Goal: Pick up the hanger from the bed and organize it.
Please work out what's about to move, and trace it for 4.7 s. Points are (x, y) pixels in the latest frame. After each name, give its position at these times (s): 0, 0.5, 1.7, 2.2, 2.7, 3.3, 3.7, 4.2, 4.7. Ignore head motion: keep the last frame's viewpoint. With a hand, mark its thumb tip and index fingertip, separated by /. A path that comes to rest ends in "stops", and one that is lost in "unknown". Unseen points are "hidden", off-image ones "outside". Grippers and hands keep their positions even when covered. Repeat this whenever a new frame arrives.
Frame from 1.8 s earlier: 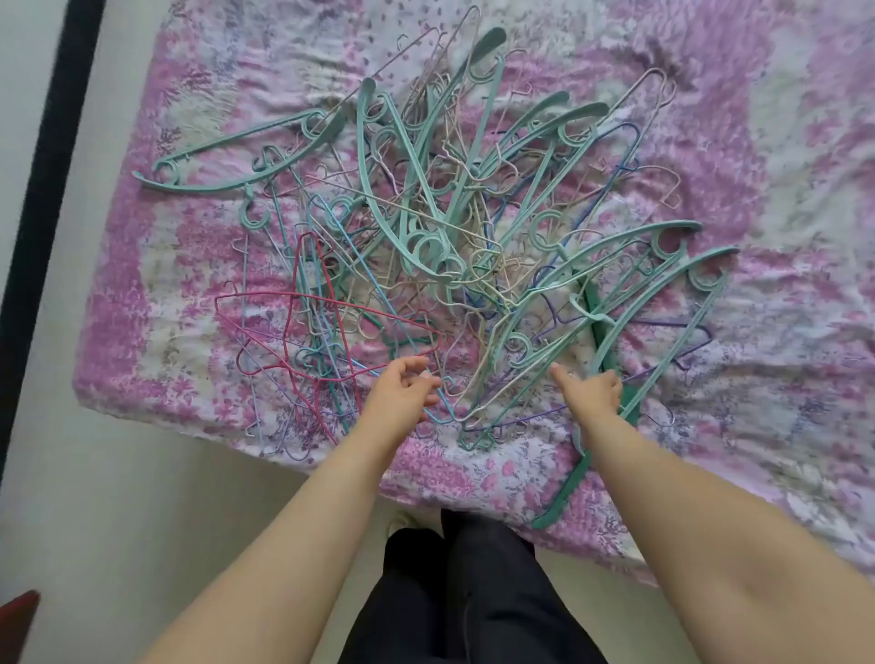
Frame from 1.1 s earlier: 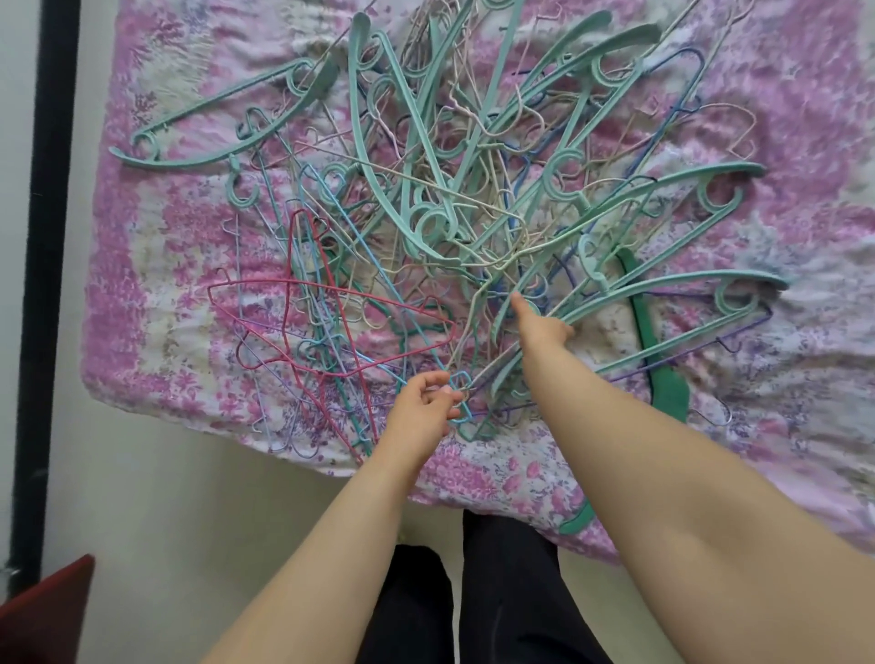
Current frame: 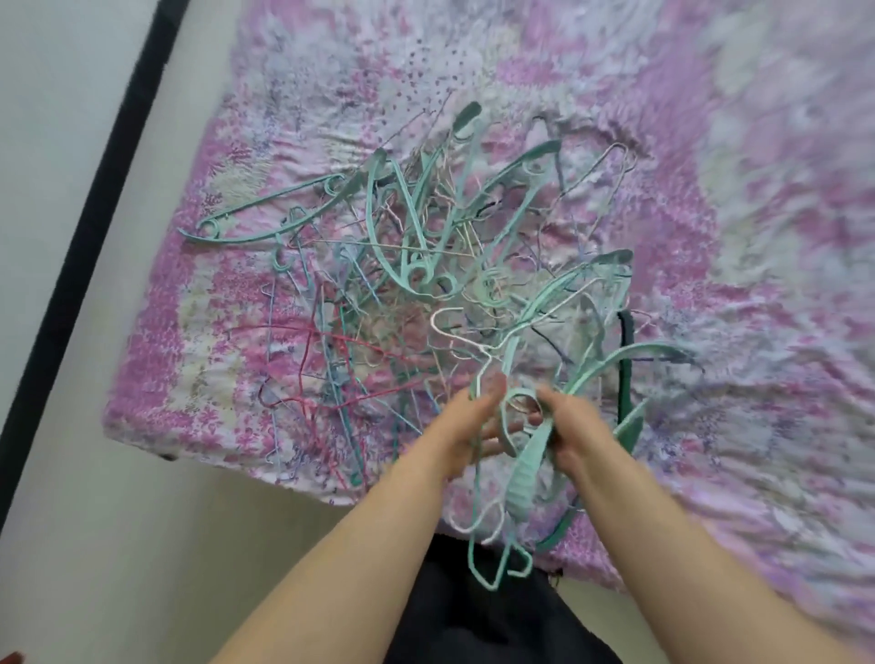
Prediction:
mint green plastic hanger: (588, 404) (561, 462) outside outside (813, 622) outside outside (485, 661) hidden
mint green plastic hanger: (547, 329) (500, 364) (377, 526) (344, 577) outside (465, 548) (433, 488) (408, 476) (144, 636)
white wire hanger: (509, 390) (487, 441) outside outside hidden outside outside outside outside
green wire hanger: (499, 445) (507, 499) outside outside hidden outside outside outside hidden
purple wire hanger: hidden hidden hidden (480, 471) (426, 329) (601, 280) (521, 317) (524, 327) (528, 342)
left hand: (512, 372)/(514, 397) (490, 437)/(507, 426) outside outside unknown
right hand: (533, 391)/(525, 400) (506, 449)/(501, 457) (529, 653)/outside outside (831, 612)/(805, 630) outside outside (584, 607)/(563, 579) (582, 535)/(588, 545)

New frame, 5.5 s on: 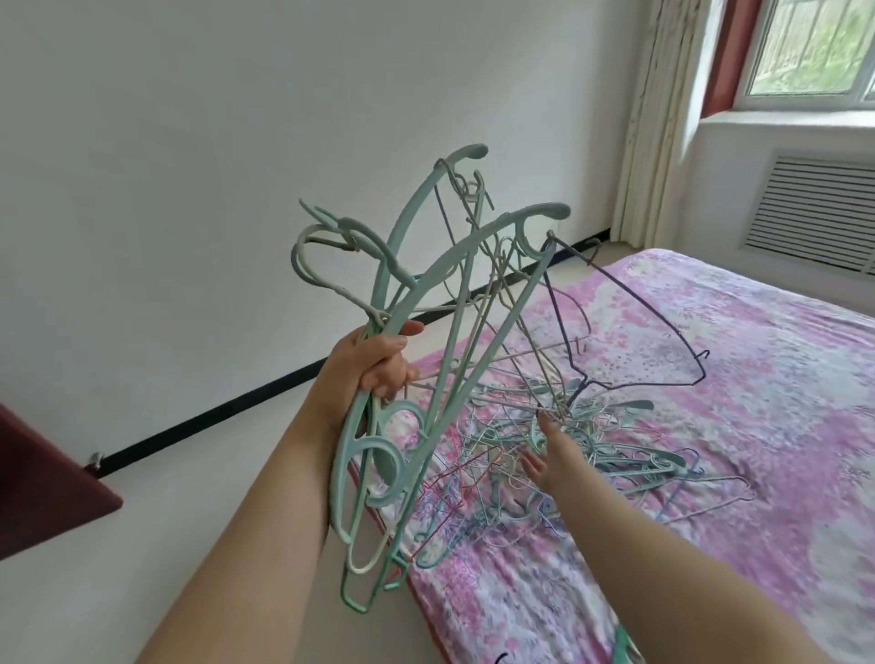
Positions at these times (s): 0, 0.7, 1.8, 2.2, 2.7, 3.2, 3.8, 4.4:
mint green plastic hanger: (431, 342) (372, 357) (460, 414) (461, 409) (425, 439) (390, 455) (369, 445) (352, 476)
mint green plastic hanger: (417, 301) (350, 326) (433, 406) (436, 398) (403, 422) (371, 441) (348, 448) (328, 471)
white wire hanger: (403, 404) (359, 412) (455, 473) (455, 467) (421, 491) (389, 511) (376, 513) (357, 541)
green wire hanger: (399, 438) (363, 446) (467, 505) (468, 496) (432, 518) (403, 537) (396, 536) (380, 562)
purple wire hanger: (622, 322) (542, 305) (637, 528) (558, 488) (506, 509) (497, 524) (518, 494) (492, 489)
cream wire hanger: (506, 329) (444, 339) (508, 425) (504, 428) (457, 437) (430, 459) (431, 459) (399, 475)
left hand: (406, 340)/(423, 342) (346, 355)/(348, 362) (432, 411)/(428, 438) (438, 408)/(441, 419) (406, 435)/(395, 461) (361, 442)/(370, 464) (347, 445)/(344, 470) (330, 474)/(315, 514)
right hand: (532, 412)/(536, 433) (546, 408)/(552, 449) (595, 540)/(586, 534) (570, 540)/(564, 536) (528, 569)/(514, 568) (509, 582)/(498, 584) (518, 548)/(513, 541) (488, 569)/(486, 564)

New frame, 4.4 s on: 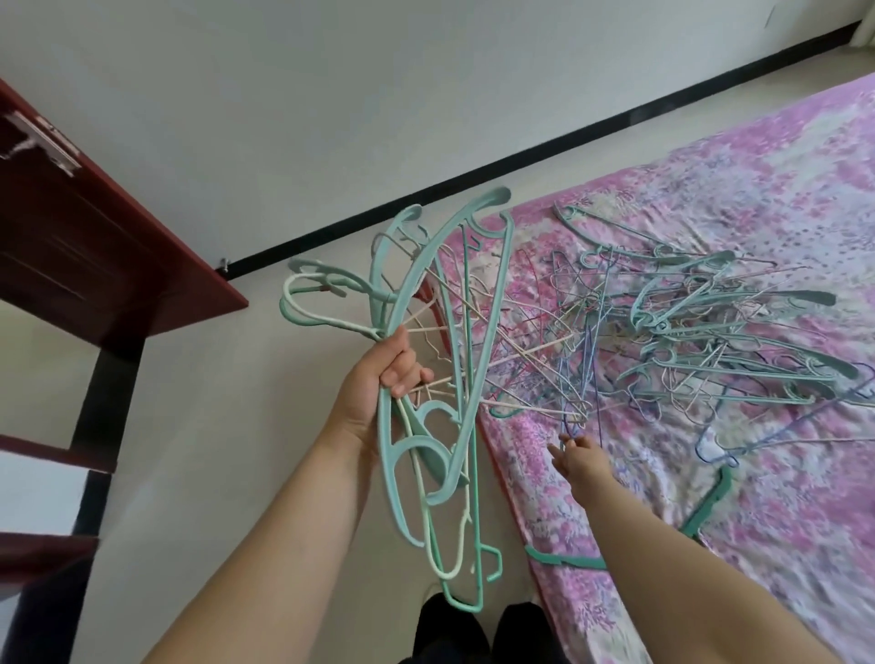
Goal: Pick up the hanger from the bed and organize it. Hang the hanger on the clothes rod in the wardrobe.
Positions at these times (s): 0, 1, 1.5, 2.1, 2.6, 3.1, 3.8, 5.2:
mint green plastic hanger: (435, 340) (390, 316) (303, 304) outside outside outside outside hidden
mint green plastic hanger: (407, 329) (364, 299) (256, 294) outside outside outside hidden hidden
white wire hanger: (435, 411) (397, 379) (331, 393) (2, 578) outside outside outside hidden
green wire hanger: (458, 438) (419, 400) (358, 398) (51, 576) outside outside outside hidden
purple wire hanger: (591, 370) (657, 459) (533, 407) (333, 521) outside outside outside outside
light blue wire hanger: (588, 335) (605, 293) (454, 270) (88, 469) outside outside hidden outside
cream wire hanger: (492, 349) (488, 327) (409, 315) (79, 473) outside outside hidden hidden
left hand: (410, 331)/(389, 375) (366, 313)/(346, 359) (266, 322)/(270, 344) outside outside outside outside unknown
right hand: (568, 446)/(565, 439) (591, 406)/(577, 395) (546, 391)/(533, 392) (344, 444)/(326, 450) (16, 586)/(14, 614) outside outside outside

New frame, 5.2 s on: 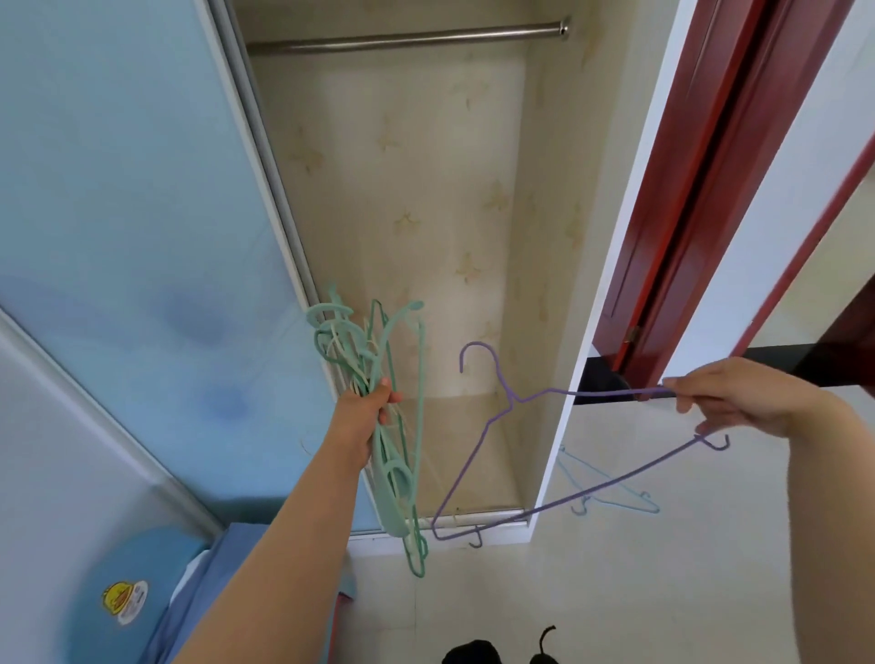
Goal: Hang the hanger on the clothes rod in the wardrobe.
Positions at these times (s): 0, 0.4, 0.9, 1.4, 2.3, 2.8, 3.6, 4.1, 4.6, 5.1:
mint green plastic hanger: (396, 404) (446, 333) (395, 244) (387, 222) (413, 227) (447, 191) (437, 239) (499, 94) (510, 99) (492, 92)
mint green plastic hanger: (362, 390) (407, 335) (386, 264) (396, 241) (417, 244) (403, 273) (398, 247) (395, 228) (390, 226) (416, 231)
white wire hanger: (386, 424) (427, 359) (391, 268) (394, 253) (424, 261) (406, 272) (405, 260) (398, 242) (397, 236) (419, 242)
green wire hanger: (396, 445) (432, 387) (402, 306) (405, 291) (445, 291) (413, 315) (419, 284) (409, 271) (405, 275) (432, 276)
purple wire hanger: (554, 452) (547, 336) (526, 144) (550, 126) (456, 369) stops
cream wire hanger: hidden hidden hidden hidden (395, 261) (377, 278) (390, 272) (380, 255) (377, 251) (396, 250)
left hand: (386, 377)/(397, 397) (421, 309)/(427, 340) (385, 223)/(396, 242) (398, 200)/(410, 217) (437, 232)/(443, 235) (418, 249)/(418, 265) (418, 223)/(418, 227) (404, 190)/(412, 203) (404, 198)/(404, 202) (422, 194)/(431, 203)
right hand: (663, 386)/(682, 414) (596, 313)/(593, 328) (554, 175)/(537, 191) (574, 154)/(567, 166) (429, 316)/(450, 290) (484, 261)/(485, 256) (511, 285)/(505, 277) (529, 106)/(536, 115) (540, 97)/(549, 113) (427, 236)/(434, 265)

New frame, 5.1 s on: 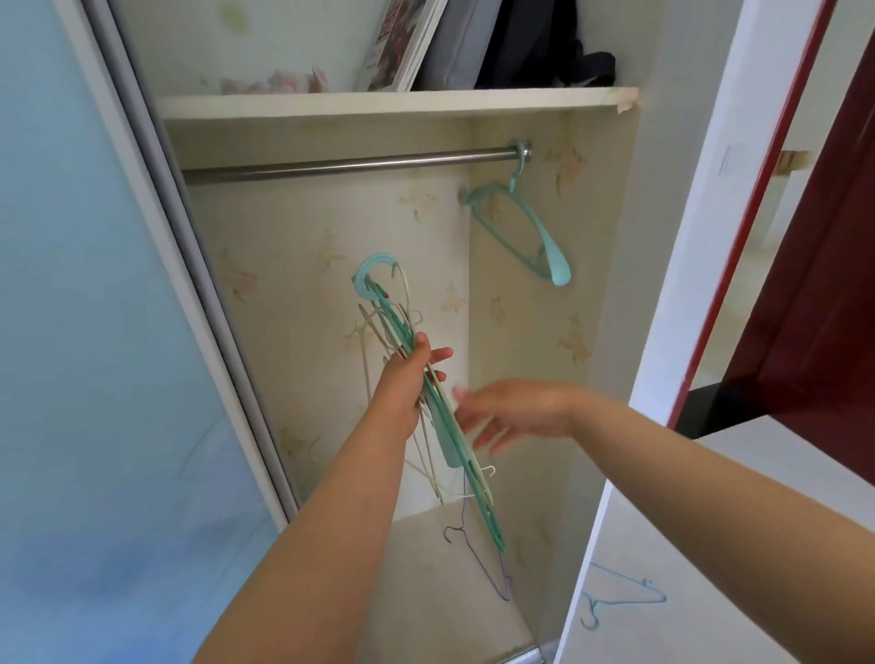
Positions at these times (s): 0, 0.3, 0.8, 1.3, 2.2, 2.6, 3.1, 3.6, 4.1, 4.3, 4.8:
mint green plastic hanger: (421, 376) (425, 386) (405, 401) (388, 401) (402, 352) (392, 364) (404, 376) (368, 404) (343, 398) (362, 370) (386, 340)
white wire hanger: (437, 397) (447, 417) (434, 431) (465, 357) (501, 218) (518, 236) stops
green wire hanger: (451, 431) (453, 442) (447, 420) (417, 441) (430, 398) (412, 414) (429, 405) (456, 375) (514, 347) (497, 292) (487, 245)
cream wire hanger: (399, 404) (404, 412) (397, 454) (390, 459) (406, 421) (398, 412) (398, 395) (382, 472) (351, 440) (369, 430) (413, 388)
beige wire hanger: hidden hidden hidden hidden hidden hidden hidden (415, 515) (365, 491) (392, 539) (392, 539)
left hand: (423, 332)/(434, 340) (428, 338)/(447, 360) (408, 351)/(417, 359) (384, 353)/(393, 364) (400, 322)/(402, 322) (393, 328)/(399, 326) (395, 340)/(400, 335) (381, 374)/(382, 373) (353, 369)/(358, 372) (356, 335)/(370, 343) (366, 298)/(397, 311)
right hand: (450, 392)/(455, 418) (486, 441)/(476, 451) (495, 432)/(491, 460) (568, 339)/(567, 372) (535, 242)/(530, 247) (544, 267)/(558, 261) (437, 479)/(435, 422) (516, 384)/(525, 408) (569, 348)/(581, 377) (538, 309)/(536, 327) (521, 252)/(519, 272)

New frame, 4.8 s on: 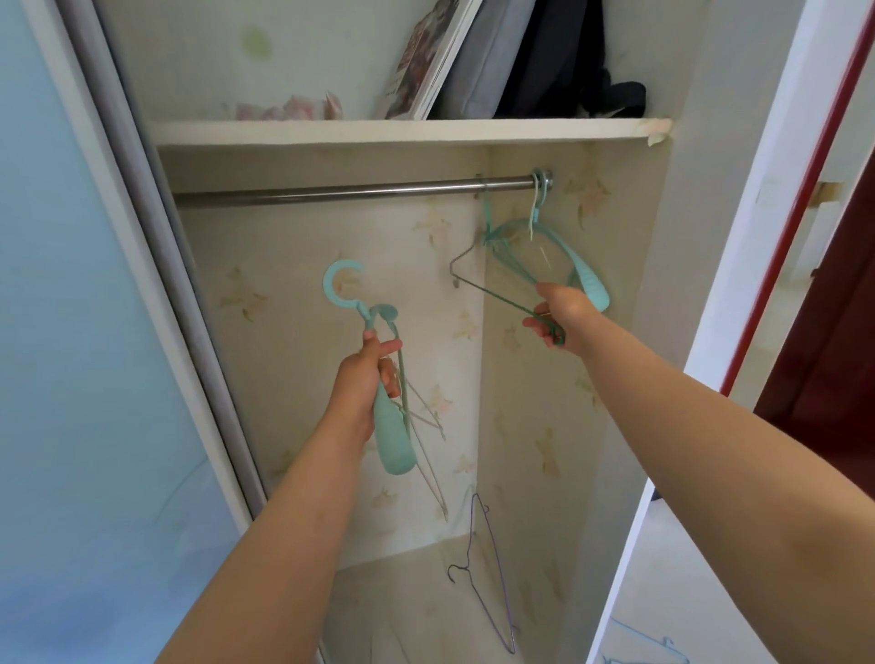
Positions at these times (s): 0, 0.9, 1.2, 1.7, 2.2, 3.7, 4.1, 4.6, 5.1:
mint green plastic hanger: (388, 383) (421, 371) (481, 337) (496, 244) (469, 250) (539, 277) stops
green wire hanger: (503, 281) (538, 293) stops
cream wire hanger: (417, 431) (407, 408) (386, 411) (366, 405) (374, 402) (453, 412) (457, 397) (446, 366) (444, 377)
cream wire hanger: hidden hidden hidden hidden hidden (502, 470) (448, 428) (458, 413) (428, 473)
left hand: (371, 332)/(405, 346) (422, 342)/(445, 358) (376, 339)/(409, 375) (373, 334)/(382, 372) (379, 333)/(386, 370) (408, 385)/(420, 428) (461, 445)/(454, 495) (460, 453)/(477, 458) (465, 472)/(471, 459)
right hand: (539, 287)/(537, 309) (455, 420)/(454, 435) (532, 343)/(538, 382) (532, 228)/(539, 247) (543, 243)/(547, 261) (465, 426)/(453, 444) (426, 435)/(429, 476) (430, 432)/(434, 467) (487, 432)/(477, 453)

